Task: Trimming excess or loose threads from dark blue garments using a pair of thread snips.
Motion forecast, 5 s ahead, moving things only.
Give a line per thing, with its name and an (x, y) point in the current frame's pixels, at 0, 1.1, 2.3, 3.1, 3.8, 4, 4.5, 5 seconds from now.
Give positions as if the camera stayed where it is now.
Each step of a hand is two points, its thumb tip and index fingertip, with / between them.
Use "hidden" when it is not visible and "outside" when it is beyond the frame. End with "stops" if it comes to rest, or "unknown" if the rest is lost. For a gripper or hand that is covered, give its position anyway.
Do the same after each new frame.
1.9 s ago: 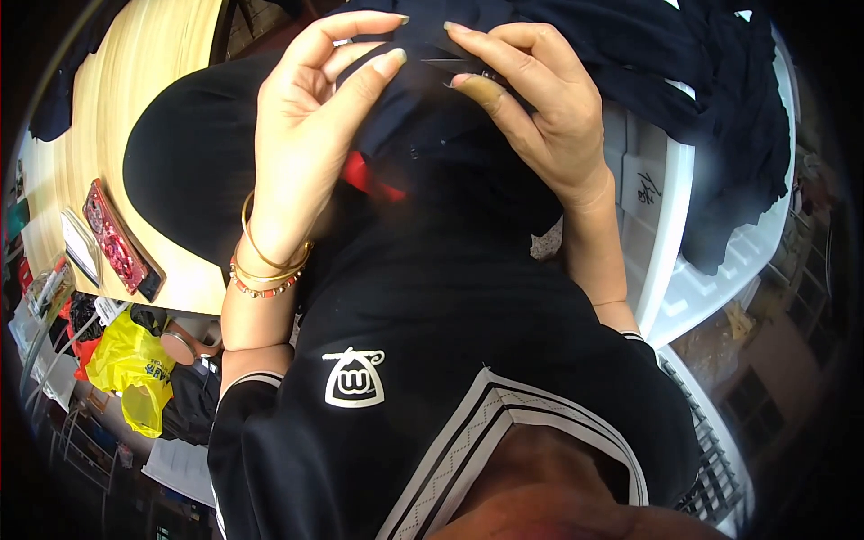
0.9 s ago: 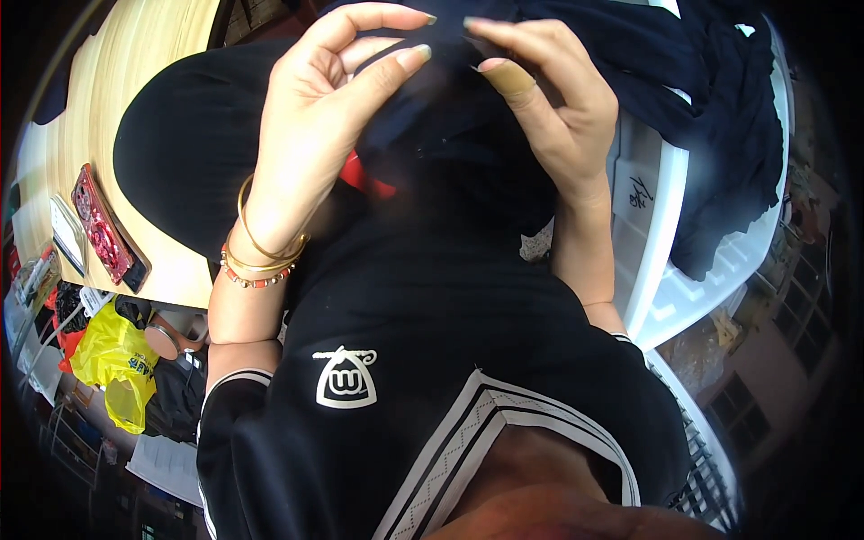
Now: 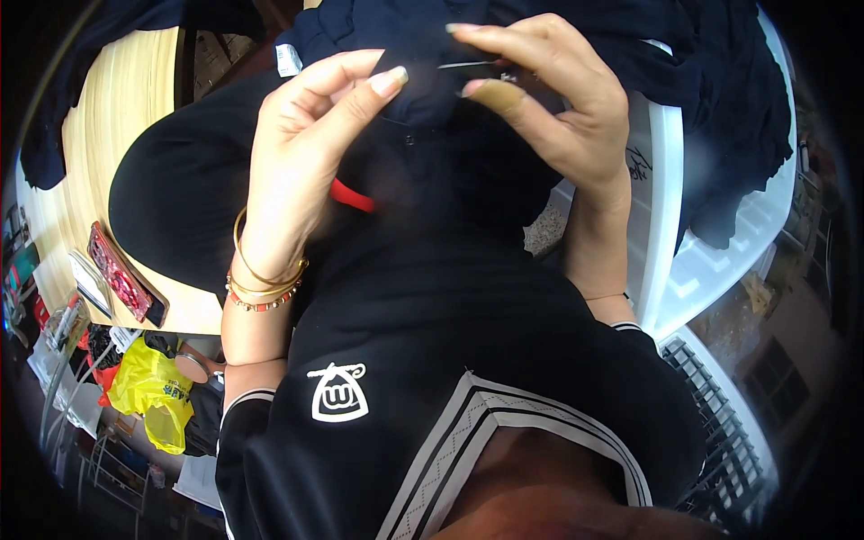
black thread snips: (486, 67) (470, 95) (445, 160) (417, 134) (459, 71) (462, 59) (470, 117) (462, 113)
dark blue buttoned shirt: (425, 94) (389, 120) (396, 138) (380, 131) (427, 135) (447, 140) (435, 158) (429, 155)
left hand: (380, 87)/(390, 56) (380, 154)/(387, 159) (317, 126)/(325, 113) (316, 125)/(329, 106) (378, 113)/(407, 78) (400, 117)/(413, 88) (393, 102)/(414, 89) (371, 101)/(392, 79)
right hand: (470, 94)/(460, 41) (458, 122)/(438, 75) (443, 181)/(429, 149) (419, 147)/(405, 110) (451, 86)/(441, 58) (462, 74)/(448, 46) (464, 133)/(453, 83) (459, 132)/(445, 84)

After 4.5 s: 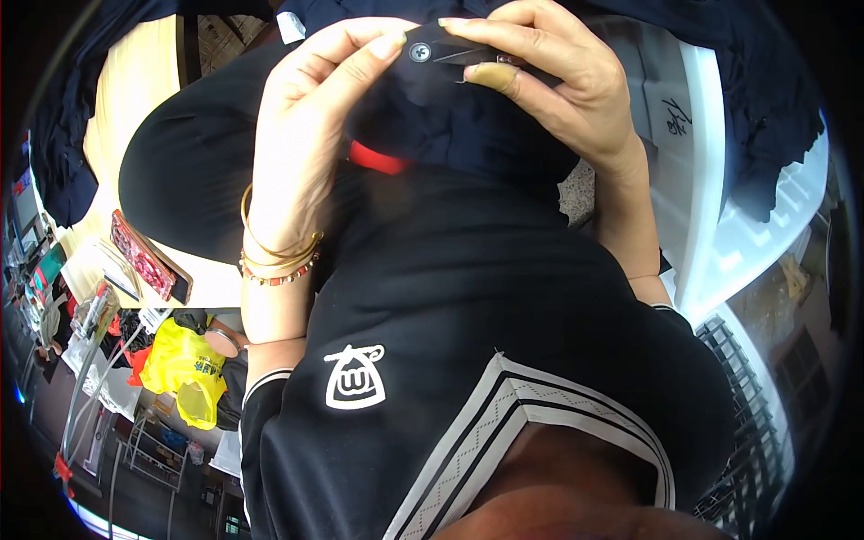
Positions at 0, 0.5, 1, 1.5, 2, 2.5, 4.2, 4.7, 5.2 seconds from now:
black thread snips: (479, 54) (470, 51) (461, 53) (472, 29) (640, 31) (630, 26) (478, 74) (444, 49) (693, 68)
dark blue buttoned shirt: (445, 101) (441, 101) (439, 102) (442, 99) (486, 75) (483, 64) (274, 88) (316, 128) (418, 141)
left hand: (391, 45)/(414, 31) (370, 49)/(393, 26) (384, 52)/(401, 28) (388, 45)/(405, 20) (428, 52)/(438, 42) (402, 21)/(418, 17) unknown
right hand: (475, 73)/(454, 19) (471, 72)/(447, 21) (461, 75)/(438, 28) (463, 60)/(451, 10) (591, 37)/(589, 24) (587, 31)/(581, 23) (441, 104)/(431, 20) (397, 79)/(397, 42) (649, 69)/(593, 7)

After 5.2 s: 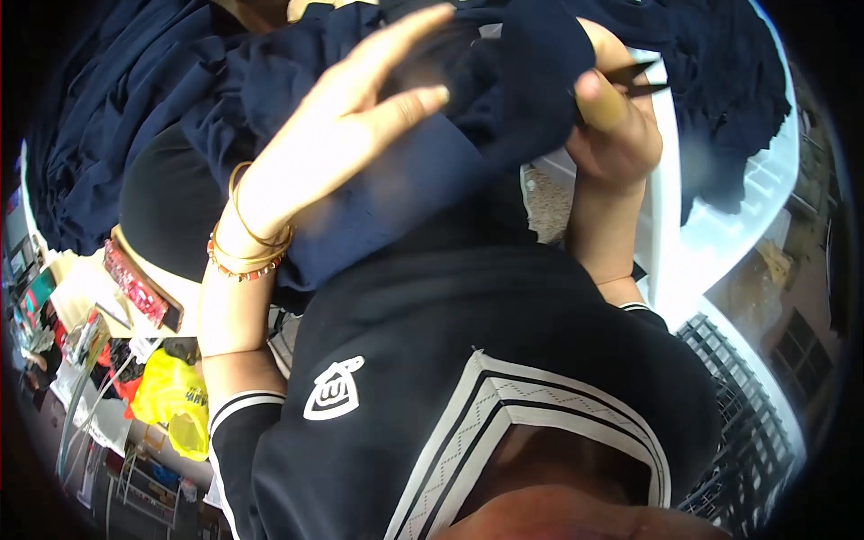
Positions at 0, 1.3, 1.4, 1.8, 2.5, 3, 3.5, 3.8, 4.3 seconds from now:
black thread snips: (629, 81) (484, 75) (486, 75) (484, 76) (581, 73) (492, 86) (497, 85) (500, 89) (499, 71)
dark blue buttoned shirt: (391, 169) (310, 94) (312, 94) (352, 109) (415, 137) (327, 117) stops
left hand: (446, 95)/(463, 20) (430, 70)/(446, 76) (433, 70)/(448, 77) unknown
right hand: (588, 89)/(539, 40) (480, 87)/(480, 41) (481, 86)/(482, 42) (478, 77)/(475, 45) (533, 76)/(548, 70) (486, 109)/(482, 72) (492, 101)/(489, 59) (489, 101)/(488, 68) (481, 87)/(478, 53)

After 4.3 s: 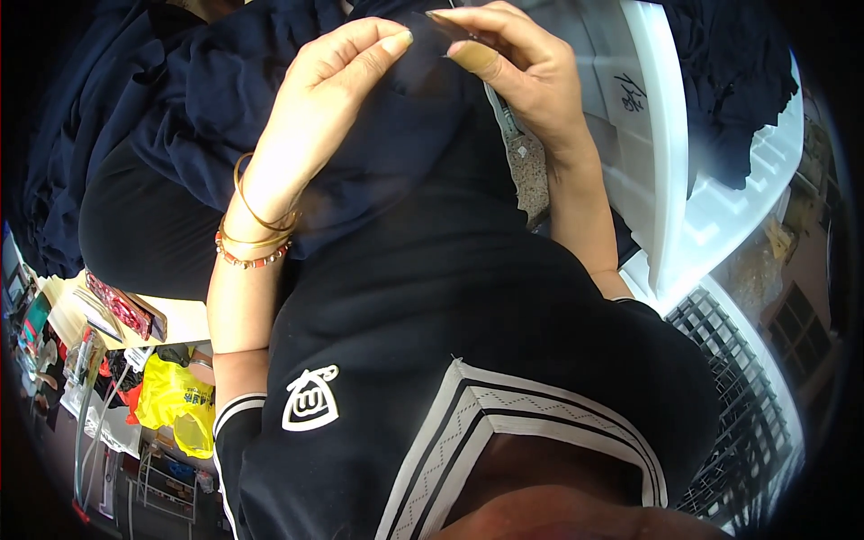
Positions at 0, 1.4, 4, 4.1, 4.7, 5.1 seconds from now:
black thread snips: (462, 32) (451, 53) outside outside outside outside
dark blue buttoned shirt: (263, 108) (258, 114) (52, 174) (59, 164) stops
right hand: (440, 53)/(434, 14) (443, 62)/(438, 26) outside outside outside outside

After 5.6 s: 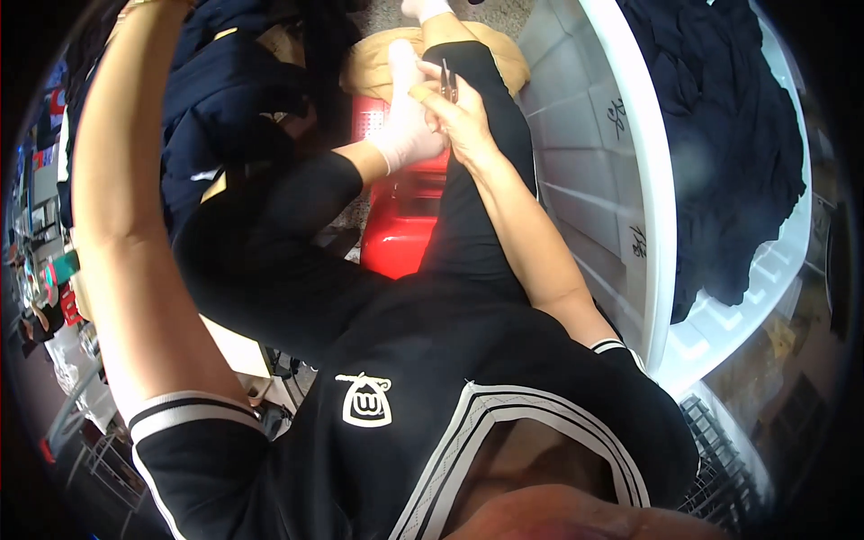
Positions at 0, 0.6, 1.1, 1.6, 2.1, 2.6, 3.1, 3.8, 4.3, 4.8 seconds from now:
black thread snips: (448, 84) outside (386, 85) (386, 99) hidden hidden hidden (508, 213) (502, 211) (500, 209)
dark blue garment with ribbed cuff: (297, 27) (246, 44) (238, 309) (292, 281) (477, 361) (578, 281) (471, 198) (482, 264) (482, 269) (479, 271)
left hand: (278, 16)/(271, 12) (187, 90)/(176, 96) (169, 324)/(162, 336) (242, 428)/(244, 418) (396, 174)/(385, 121) (461, 172)/(462, 149) (617, 313)/(623, 295) (440, 190)/(442, 174) (454, 195)/(456, 177) (456, 200)/(461, 181)
right hand: (416, 91)/(418, 68) outside (362, 100)/(368, 100) (369, 123)/(370, 123) (563, 122)/(552, 92) (695, 300)/(703, 236) (589, 253)/(593, 233) (498, 224)/(504, 192) (497, 223)/(500, 191) (494, 223)/(492, 190)

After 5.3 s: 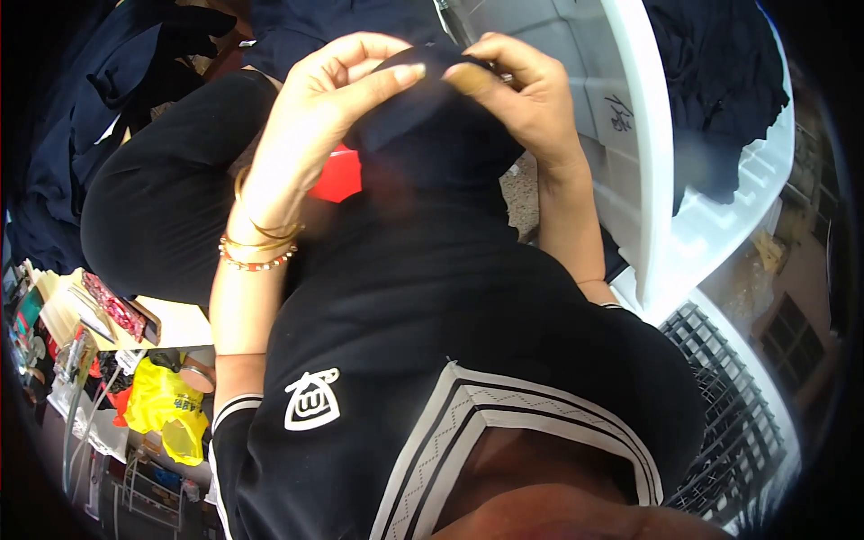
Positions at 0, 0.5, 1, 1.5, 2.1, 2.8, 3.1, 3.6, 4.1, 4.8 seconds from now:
black thread snips: (474, 60) (509, 61) (458, 62) (458, 57) (458, 60) (459, 47) (459, 42) (459, 33) (529, 20) (438, 70)
left hand: (409, 78)/(418, 61) (384, 75)/(402, 53) unknown
right hand: (454, 79)/(461, 60) (485, 73)/(494, 34) (449, 83)/(443, 38) (449, 78)/(446, 45) (445, 80)/(439, 41) unknown

